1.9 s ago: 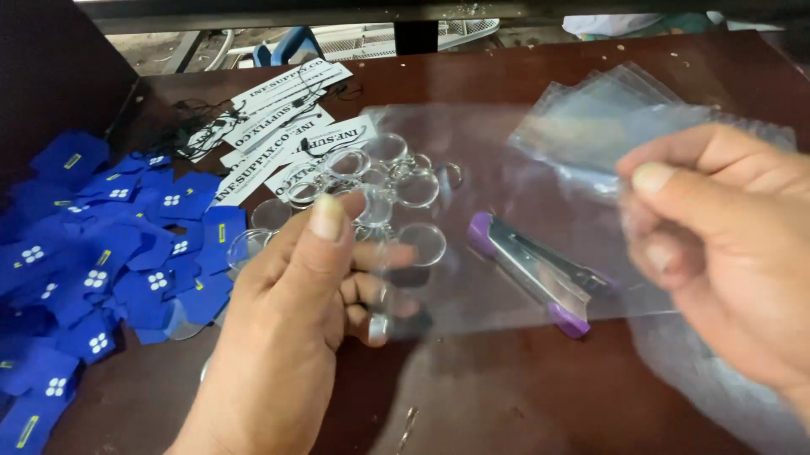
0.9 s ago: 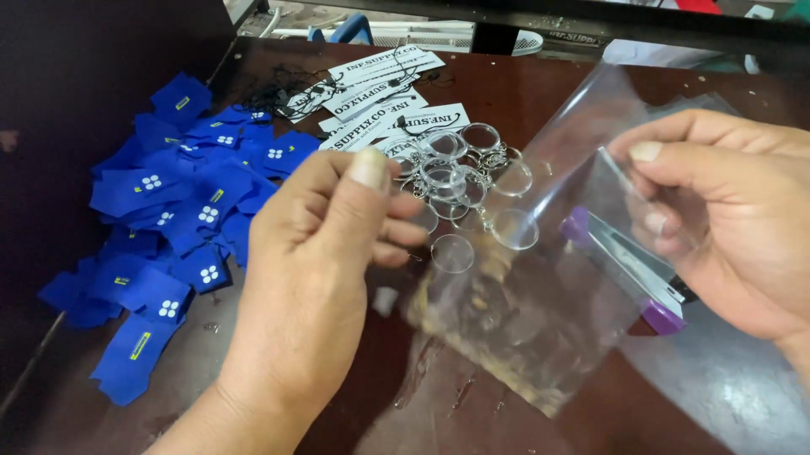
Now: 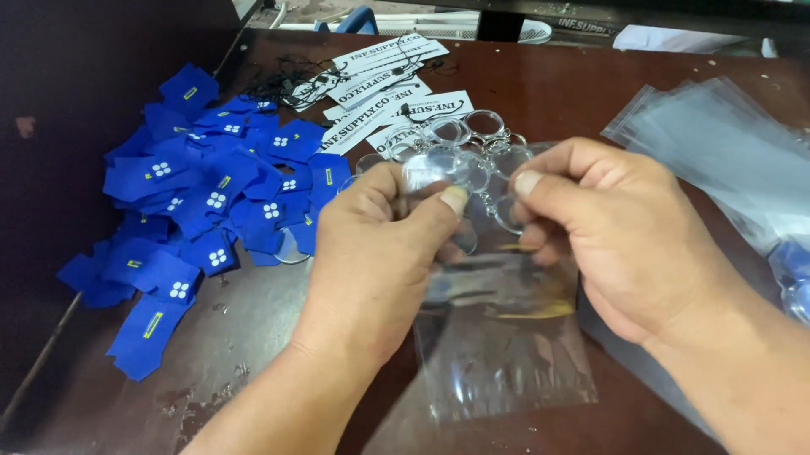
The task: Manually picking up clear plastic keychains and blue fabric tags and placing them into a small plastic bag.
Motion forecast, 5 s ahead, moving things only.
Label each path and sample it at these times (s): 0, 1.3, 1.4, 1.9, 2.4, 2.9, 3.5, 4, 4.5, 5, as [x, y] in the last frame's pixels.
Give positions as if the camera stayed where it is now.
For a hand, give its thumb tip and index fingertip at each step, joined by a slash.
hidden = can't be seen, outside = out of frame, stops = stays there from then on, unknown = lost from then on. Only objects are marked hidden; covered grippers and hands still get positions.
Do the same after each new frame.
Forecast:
small clear plastic bag: [496, 284] [490, 229] [485, 225] [490, 236] [509, 294] [510, 321] [515, 342] [521, 337] [514, 347] [502, 356]
left hand: [458, 195]/[452, 201] [447, 209]/[425, 144] [454, 215]/[455, 173] [441, 234]/[455, 178] [489, 220]/[485, 218] [469, 206]/[473, 249] [473, 210]/[444, 266] [476, 212]/[454, 260] stops
right hand: [518, 185]/[519, 194] [542, 187]/[537, 168] [530, 197]/[525, 176] [552, 184]/[554, 145] [548, 186]/[571, 123] [536, 190]/[531, 204] [532, 201]/[533, 217] [541, 196]/[541, 213] [536, 192]/[545, 219] [525, 210]/[535, 235]

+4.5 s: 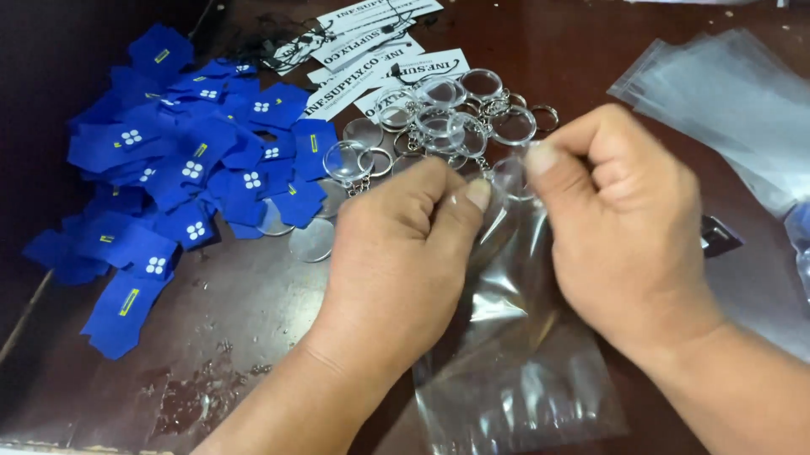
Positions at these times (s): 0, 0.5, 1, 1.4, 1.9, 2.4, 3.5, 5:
small clear plastic bag: [513, 316] [500, 324] [497, 321] [522, 315] [508, 284] [489, 312] [497, 316] [499, 274]
left hand: [472, 179]/[449, 230] [470, 175]/[448, 228] [459, 171]/[439, 229] [458, 167]/[442, 223] [450, 161]/[442, 214] [469, 175]/[434, 233] [469, 180]/[454, 228] [465, 177]/[439, 218]
right hand: [538, 149]/[547, 179] [525, 167]/[536, 195] [510, 182]/[516, 207] [535, 153]/[542, 175] [573, 133]/[525, 155] [522, 173]/[532, 196] [530, 160]/[544, 189] [570, 137]/[541, 157]

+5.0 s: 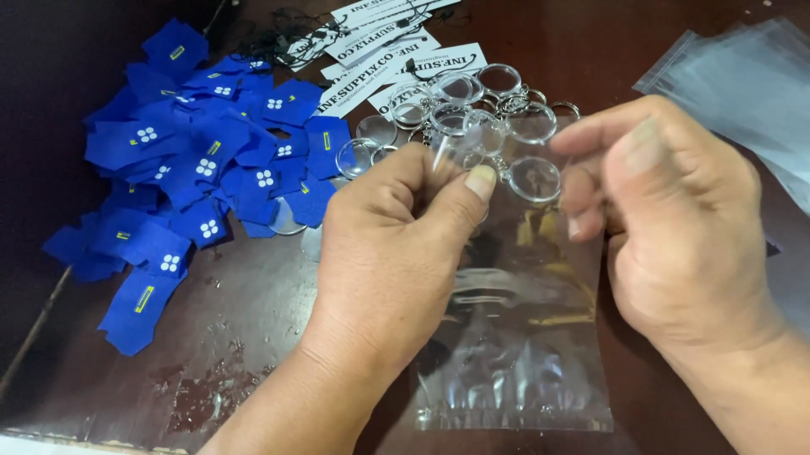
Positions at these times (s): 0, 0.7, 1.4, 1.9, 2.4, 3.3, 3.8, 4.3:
small clear plastic bag: [516, 278] [528, 305] [531, 313] [536, 324] [536, 310] [523, 302] [529, 332] [532, 330]
left hand: [482, 177]/[455, 220] [476, 169]/[469, 222] [482, 178]/[465, 230] [491, 188]/[472, 236] [478, 174]/[468, 226] [471, 174]/[464, 209] [495, 191]/[484, 223] [493, 192]/[483, 222]
right hand: [595, 136]/[563, 156] [568, 147]/[559, 177] [556, 164]/[557, 182] [565, 160]/[565, 185] [575, 150]/[568, 181] [573, 140]/[556, 170] [543, 176]/[555, 184] [538, 182]/[547, 193]

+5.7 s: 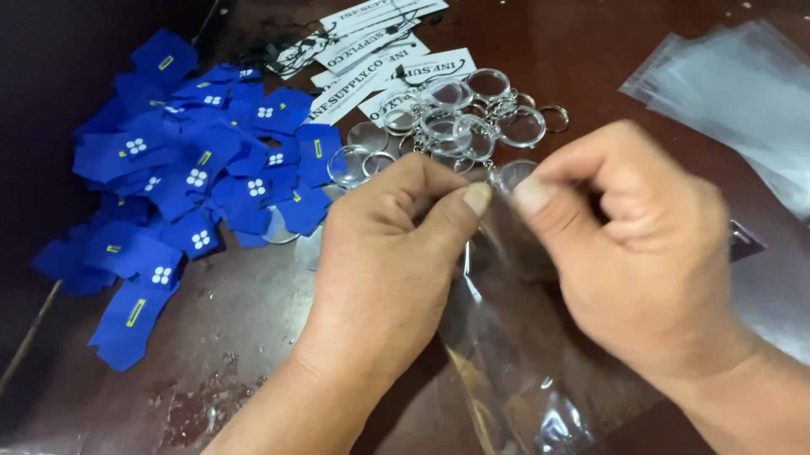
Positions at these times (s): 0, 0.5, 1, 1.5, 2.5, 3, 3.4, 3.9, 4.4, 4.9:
small clear plastic bag: [525, 322] [528, 317] [523, 330] [505, 304] [503, 302] [493, 298] [488, 299] [469, 301] [473, 316] [477, 317]
clear round plastic keychain: [514, 177] [514, 177] [514, 177] [514, 177] [514, 177] [506, 189] [509, 203] [532, 144] [564, 60] [606, 119]
left hand: [483, 192]/[479, 217] [483, 190]/[475, 221] [483, 200]/[481, 224] [463, 180]/[465, 213] [455, 176]/[458, 212] [455, 177]/[449, 208] [447, 167]/[442, 204] [418, 170]/[424, 205] [434, 191]/[434, 230] [443, 193]/[437, 233]
right hand: [530, 176]/[551, 188] [537, 173]/[545, 185] [521, 189]/[527, 209] [547, 163]/[534, 180] [567, 144]/[550, 132] [499, 188]/[512, 160] [528, 172]/[512, 191] [520, 161]/[539, 165] [584, 50]/[554, 5] [573, 75]/[576, 36]

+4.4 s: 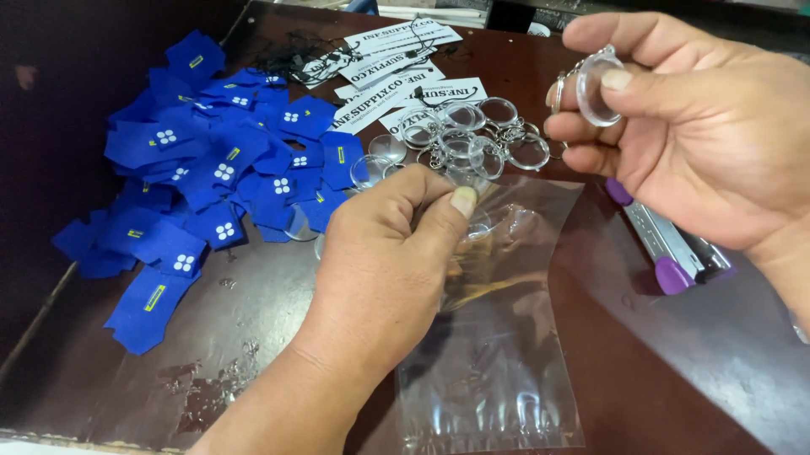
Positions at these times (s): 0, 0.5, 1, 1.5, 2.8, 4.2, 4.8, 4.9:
clear round plastic keychain: [600, 91] [631, 142] [646, 179] [618, 188] [705, 252] [591, 114] [559, 191] [569, 186]
left hand: [461, 198]/[459, 232] [469, 200]/[462, 236] [468, 200]/[459, 236] [463, 199]/[463, 230] [463, 199]/[460, 236] [484, 194]/[483, 225] stops
right hand: [600, 86]/[577, 46] [590, 107]/[596, 74] [629, 151]/[602, 88] [637, 145]/[578, 92] [698, 131]/[648, 204] [660, 78]/[644, 87] [575, 132]/[554, 139] [591, 111]/[575, 119]

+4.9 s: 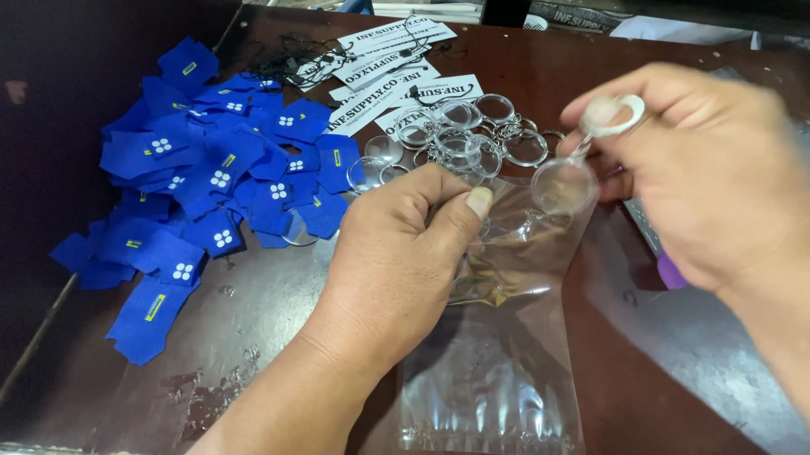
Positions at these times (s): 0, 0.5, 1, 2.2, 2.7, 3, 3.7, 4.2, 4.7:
small clear plastic bag: [494, 316] [492, 317] [493, 309] [497, 312] [497, 311] [506, 298] [513, 288] stops
clear round plastic keychain: [564, 186] [533, 202] [534, 236] [563, 166] [535, 194] [593, 152] [606, 130] [609, 161] [605, 154]
left hand: [479, 197]/[477, 233] [479, 195]/[477, 231] [473, 191]/[474, 224] [480, 192]/[480, 233] [478, 198]/[470, 240] [483, 177]/[489, 215] [499, 177]/[484, 216] [497, 181]/[493, 213] [500, 182]/[493, 217]
right hand: [586, 107]/[570, 116] [564, 129]/[549, 137] [552, 174]/[531, 186] [583, 163]/[599, 144] [556, 186]/[568, 168] [606, 164]/[623, 144] [611, 171]/[618, 134] [624, 151]/[637, 141] [629, 137]/[621, 159]

